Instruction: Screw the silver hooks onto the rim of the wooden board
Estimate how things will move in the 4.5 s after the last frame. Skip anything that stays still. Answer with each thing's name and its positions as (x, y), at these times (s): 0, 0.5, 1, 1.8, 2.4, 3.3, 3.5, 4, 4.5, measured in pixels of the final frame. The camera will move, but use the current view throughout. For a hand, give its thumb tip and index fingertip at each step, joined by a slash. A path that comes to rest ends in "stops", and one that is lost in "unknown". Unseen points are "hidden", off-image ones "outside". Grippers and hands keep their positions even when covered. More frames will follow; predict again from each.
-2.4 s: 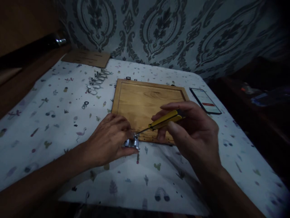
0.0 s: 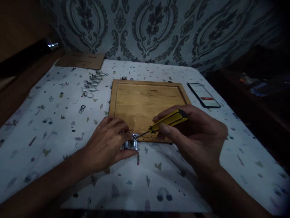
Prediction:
yellow and black screwdriver: (162, 124) (160, 126) (157, 128) (161, 125) (158, 126) (157, 128) (158, 127) stops
right hand: (153, 124)/(163, 121) (149, 128)/(160, 124) (153, 128)/(154, 122) (156, 123)/(163, 122) (151, 128)/(156, 124) (149, 132)/(152, 126) (150, 129)/(156, 125) (156, 123)/(160, 123) (150, 131)/(156, 126)

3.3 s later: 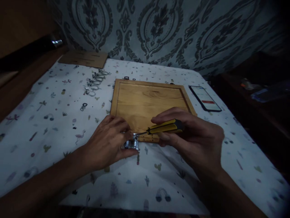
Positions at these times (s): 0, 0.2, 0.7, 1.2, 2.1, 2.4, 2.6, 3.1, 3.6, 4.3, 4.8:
yellow and black screwdriver: (160, 128) (162, 127) (164, 126) (163, 127) (166, 129) (162, 126) (165, 131) (169, 121) (166, 120) (163, 125) (172, 123)
left hand: (137, 152)/(132, 139) (137, 153)/(132, 139) (137, 153)/(132, 140) (137, 151)/(133, 139) (139, 147)/(136, 138) stops
right hand: (152, 131)/(156, 126) (153, 128)/(159, 125) (160, 123)/(164, 124) (154, 130)/(160, 126) (156, 138)/(158, 132) (158, 137)/(155, 129) (159, 140)/(158, 133) (159, 126)/(168, 127) (156, 126)/(160, 123) (151, 136)/(153, 125) (160, 130)/(166, 130)

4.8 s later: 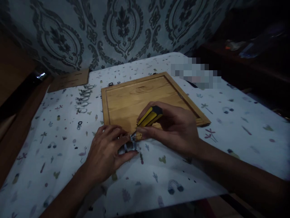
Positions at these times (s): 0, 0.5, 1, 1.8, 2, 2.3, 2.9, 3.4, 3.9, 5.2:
yellow and black screwdriver: (146, 120) (142, 122) (140, 125) (140, 131) (140, 127) (143, 131) (140, 122) (137, 125) (135, 121) (135, 121)
right hand: (134, 131)/(145, 127) (131, 134)/(143, 129) (130, 141)/(135, 127) (129, 144)/(138, 135) (130, 140)/(136, 133) (129, 144)/(138, 134) (135, 125)/(132, 122) (139, 127)/(130, 126) (147, 142)/(138, 139) (143, 143)/(136, 139)

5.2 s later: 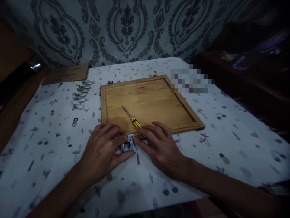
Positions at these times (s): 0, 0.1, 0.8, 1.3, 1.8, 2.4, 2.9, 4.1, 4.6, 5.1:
yellow and black screwdriver: (134, 121) (134, 121) (139, 122) (116, 100) (111, 115) (116, 120) (118, 123) (131, 120) (129, 122) (130, 124)
left hand: (133, 152)/(129, 140) (133, 152)/(129, 140) (137, 122)/(140, 123) (123, 106)/(119, 94) (122, 108)/(111, 109) (126, 116)/(117, 115) (129, 120)/(122, 118) (136, 120)/(134, 108) (133, 124)/(132, 103) (134, 126)/(134, 108)

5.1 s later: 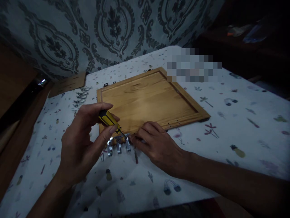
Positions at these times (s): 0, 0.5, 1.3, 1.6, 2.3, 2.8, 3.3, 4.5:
left hand: (116, 125)/(111, 107) (116, 129)/(113, 114) unknown

